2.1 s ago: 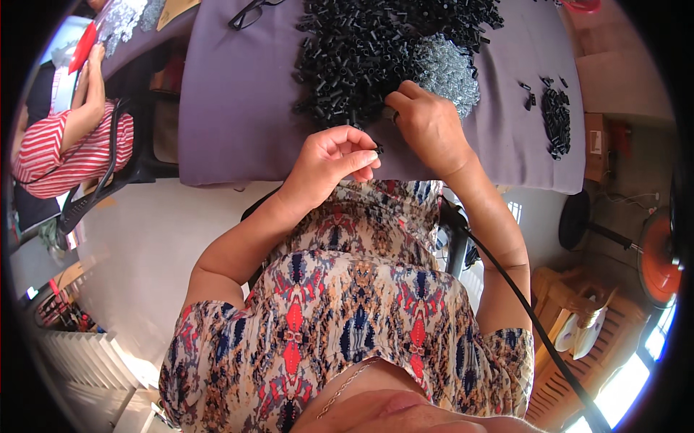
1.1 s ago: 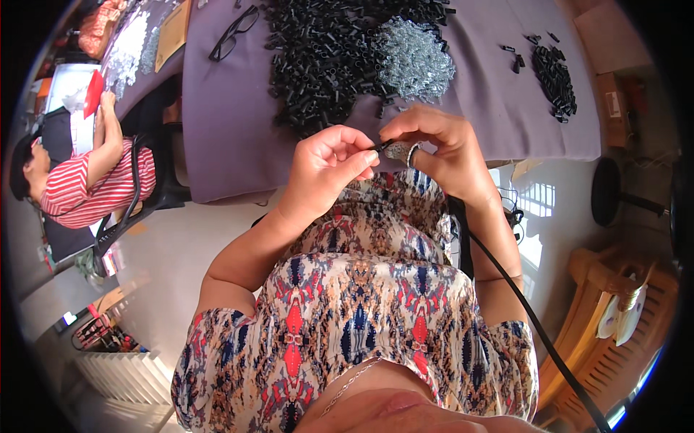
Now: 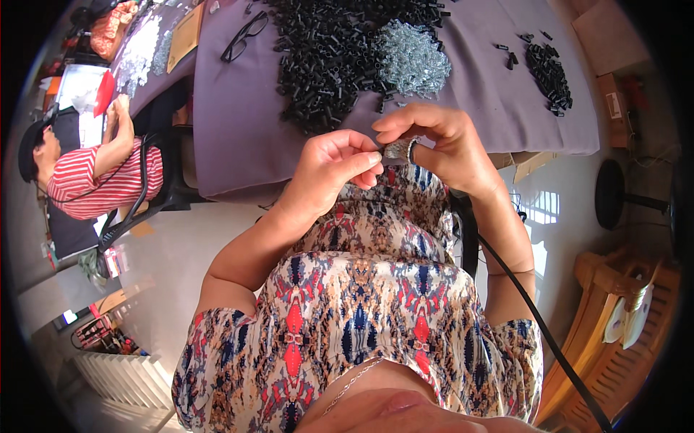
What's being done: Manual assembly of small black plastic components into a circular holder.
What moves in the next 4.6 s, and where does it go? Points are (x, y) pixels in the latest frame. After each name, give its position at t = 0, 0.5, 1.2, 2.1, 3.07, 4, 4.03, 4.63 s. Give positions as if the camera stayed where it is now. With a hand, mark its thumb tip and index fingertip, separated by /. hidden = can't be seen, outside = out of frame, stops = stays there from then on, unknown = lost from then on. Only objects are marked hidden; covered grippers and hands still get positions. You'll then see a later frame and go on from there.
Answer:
small black plastic clip piece: (385, 145) (379, 132) (385, 139) (385, 147) (387, 143) hidden hidden (377, 136)
right hand: (418, 150)/(384, 127) (408, 142)/(382, 120) (413, 147)/(389, 127) (416, 155)/(391, 142) (402, 145)/(391, 139) (400, 154)/(383, 148) (401, 152)/(384, 148) (399, 165)/(371, 130)

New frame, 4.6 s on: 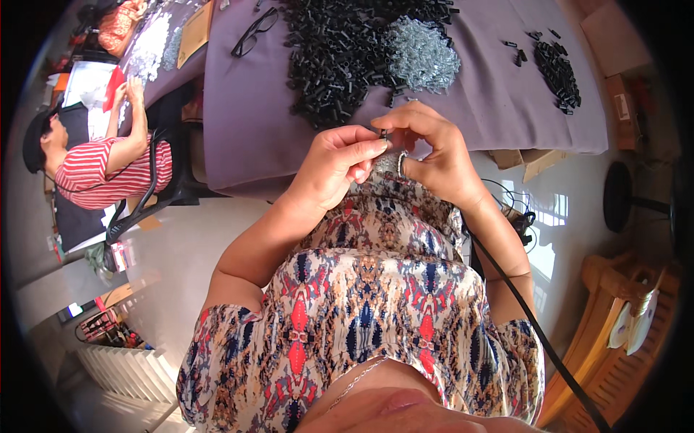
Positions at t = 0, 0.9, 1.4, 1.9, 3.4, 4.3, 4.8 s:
small black plastic clip piece: (384, 135) (379, 148) (382, 150) (380, 149) hidden hidden hidden
small black plastic clip piece: (384, 132) (381, 145) (384, 147) (382, 146) hidden hidden hidden
left hand: (377, 143)/(383, 145) (370, 138)/(387, 142) (370, 145)/(382, 150) (367, 146)/(382, 147) (382, 129)/(378, 121) (380, 141)/(377, 134) (380, 137)/(385, 127)
right hand: (406, 162)/(378, 126) (392, 161)/(375, 127) (394, 163)/(376, 128) (396, 161)/(376, 131) (456, 114)/(439, 98) (463, 113)/(452, 99) (447, 102)/(442, 95)

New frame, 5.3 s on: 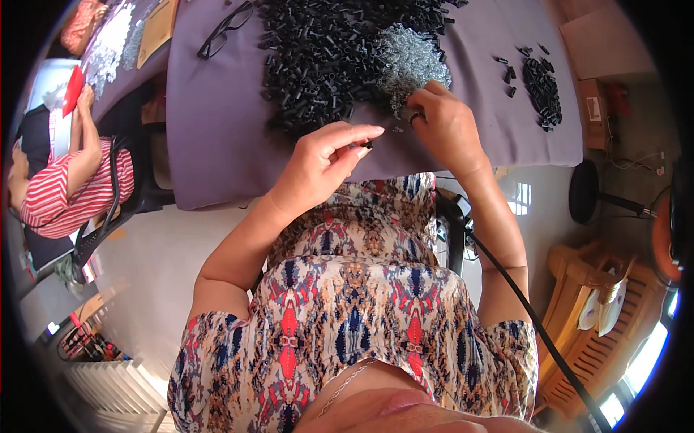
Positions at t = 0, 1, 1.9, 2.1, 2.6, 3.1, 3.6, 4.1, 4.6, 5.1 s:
small black plastic clip piece: (365, 144) (359, 153) (389, 123) (394, 119) (389, 123) (392, 126) (384, 113) (380, 134) (361, 159) (351, 161)
small silver metal spring: hidden hidden (398, 122) (398, 119) (395, 119) (391, 119) (387, 118) (382, 138) hidden hidden
left hand: (360, 149)/(375, 131) (363, 160)/(364, 152) (386, 129)/(394, 113) (386, 122)/(396, 109) (385, 123)/(389, 117) (385, 128)/(388, 121) (376, 111)/(382, 107) (373, 134)/(376, 127) (353, 158)/(359, 153) (346, 167)/(347, 155)
right hand: (422, 113)/(417, 107) (442, 131)/(428, 110) (421, 132)/(404, 117) (416, 128)/(403, 118) (411, 133)/(403, 117) (411, 138)/(405, 122) (410, 131)/(406, 116) (403, 149)/(393, 132) (386, 171)/(370, 152) (377, 167)/(363, 154)

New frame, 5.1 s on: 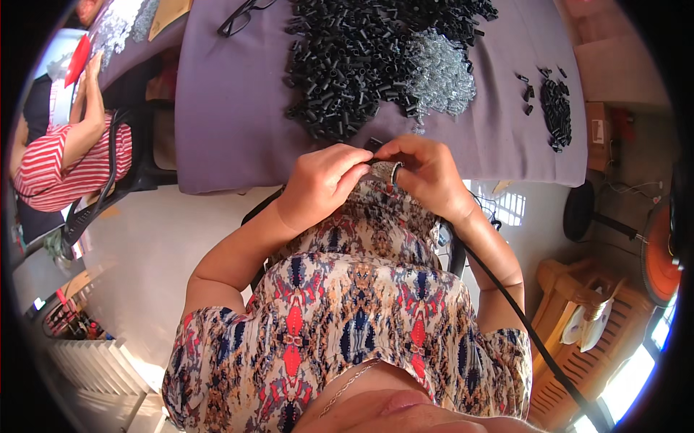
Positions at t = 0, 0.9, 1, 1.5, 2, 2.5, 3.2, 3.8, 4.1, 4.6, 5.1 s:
small black plastic clip piece: (371, 161) (364, 153) (364, 153) (377, 154) (402, 164) (401, 163) (395, 151) (391, 151) (390, 153) (379, 152) (376, 145)
small black plastic clip piece: hidden (388, 123) (388, 123) (386, 143) (411, 156) (412, 161) (403, 145) (392, 141) (391, 143) (384, 142) (378, 140)
left hand: (365, 167)/(368, 155) (356, 159)/(361, 151) (356, 159)/(360, 150) (370, 158)/(375, 151) (394, 167)/(400, 161) (391, 163)/(399, 165) (387, 156)/(393, 155) (382, 155)/(387, 153) (381, 157)/(387, 156) (373, 155)/(378, 154) (370, 151)/(373, 150)
right hand: (395, 170)/(383, 155) (423, 134)/(408, 120) (417, 131)/(403, 118) (416, 155)/(400, 138) (429, 160)/(416, 146) (426, 165)/(420, 153) (428, 150)/(412, 140) (412, 143)/(396, 128) (413, 145)/(398, 126) (404, 152)/(392, 143) (401, 154)/(380, 138)

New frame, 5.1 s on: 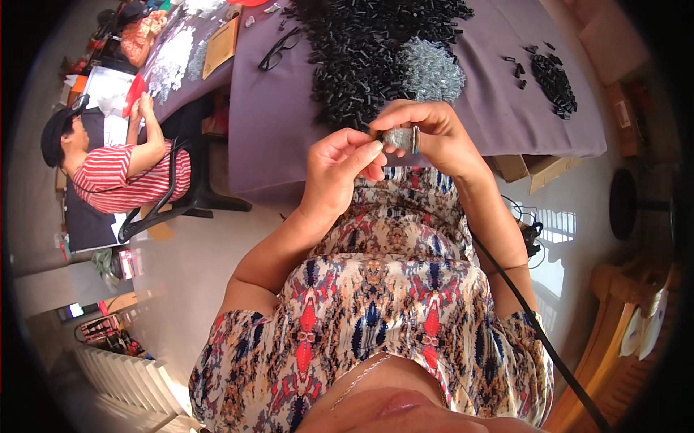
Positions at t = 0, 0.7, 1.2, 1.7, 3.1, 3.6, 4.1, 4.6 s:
small black plastic clip piece: (378, 139) (370, 142) (367, 145) (369, 145) (372, 154) hidden hidden hidden
small black plastic clip piece: (380, 134) (371, 138) (369, 142) (370, 142) (374, 150) hidden hidden hidden
left hand: (374, 145)/(378, 145) (357, 138)/(369, 135) (354, 136)/(368, 135) (355, 140)/(369, 137) (356, 144)/(373, 147) (385, 142)/(389, 136) stops
right hand: (404, 145)/(377, 129) (383, 157)/(363, 125) (374, 159)/(359, 124) (378, 164)/(361, 123) (380, 170)/(366, 135) (526, 95)/(520, 71) (436, 127)/(422, 116) (440, 137)/(426, 121)

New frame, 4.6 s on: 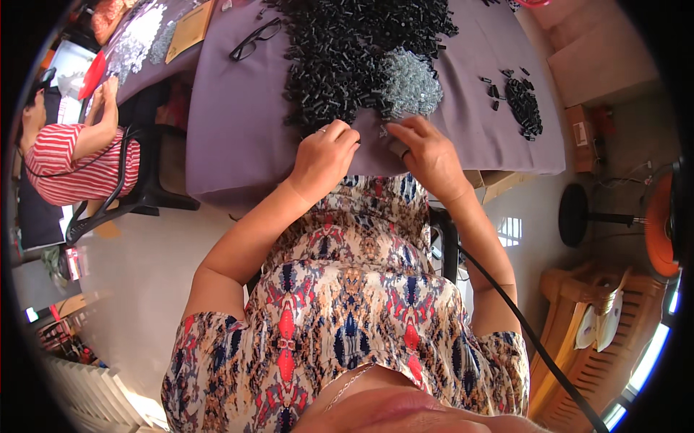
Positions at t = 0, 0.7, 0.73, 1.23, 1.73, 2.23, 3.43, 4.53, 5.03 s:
small black plastic clip piece: (358, 142) (358, 140) (357, 140) (353, 134) (359, 137) (367, 149) (356, 168) (355, 161) (369, 155)
small silver metal spring: hidden hidden hidden hidden (371, 147) (369, 153) hidden (358, 161) (371, 155)
left hand: (355, 145)/(356, 139) (354, 142)/(356, 136) (354, 142)/(355, 135) (350, 140)/(354, 125) (357, 143)/(364, 134) (359, 149)/(360, 142) (351, 170)/(355, 166) (352, 165)/(356, 162) (364, 160)/(368, 155)
right hand: (409, 145)/(398, 129) (427, 139)/(413, 118) (428, 139)/(414, 119) (420, 143)/(413, 130) (388, 159)/(383, 144) (383, 163)/(378, 149) (383, 167)/(364, 154) (384, 133)/(375, 128) (401, 134)/(383, 132)

